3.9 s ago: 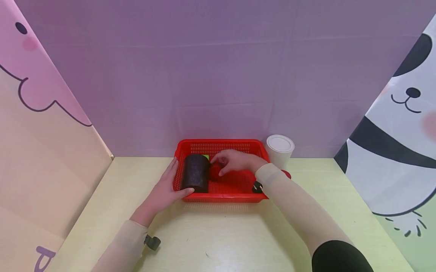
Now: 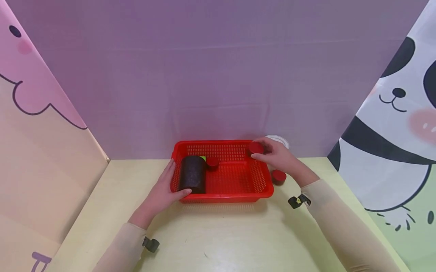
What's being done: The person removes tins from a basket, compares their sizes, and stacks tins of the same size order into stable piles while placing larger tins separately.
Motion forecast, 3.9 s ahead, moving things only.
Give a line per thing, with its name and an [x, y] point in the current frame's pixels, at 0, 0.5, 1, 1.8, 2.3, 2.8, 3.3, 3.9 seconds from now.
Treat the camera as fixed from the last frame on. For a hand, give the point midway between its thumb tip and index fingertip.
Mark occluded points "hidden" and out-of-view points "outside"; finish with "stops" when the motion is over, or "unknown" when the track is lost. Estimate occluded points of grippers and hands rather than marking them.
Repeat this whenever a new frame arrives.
small round red tin: [256, 149] [276, 156] [282, 162] [280, 169] [280, 171] [280, 172] hidden hidden
right hand: [259, 150] [280, 156] [286, 160] [286, 166] [286, 167] [289, 161] [263, 154] [236, 148]

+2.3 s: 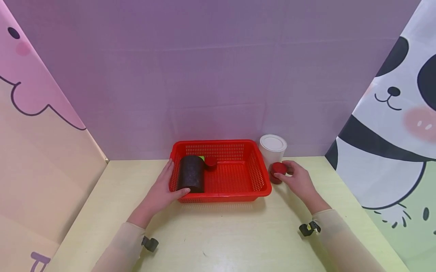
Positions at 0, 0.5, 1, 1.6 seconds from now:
right hand: [284, 167] [286, 160] [261, 153] [235, 148]

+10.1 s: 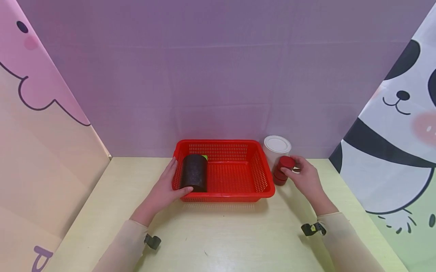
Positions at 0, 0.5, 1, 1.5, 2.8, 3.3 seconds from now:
right hand: [291, 162] [291, 163] [291, 162] [292, 162] [254, 154] [233, 155]

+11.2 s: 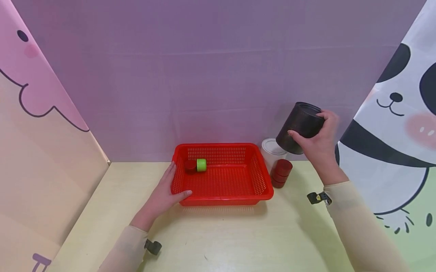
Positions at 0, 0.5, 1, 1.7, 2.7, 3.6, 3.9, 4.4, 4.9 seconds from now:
large black cylindrical tin: [300, 128] [311, 131] [312, 138] [307, 147] [299, 158] stops
right hand: [308, 122] [319, 125] [319, 134] [313, 143] [306, 154] [305, 156] [305, 155] [305, 153] [307, 151]

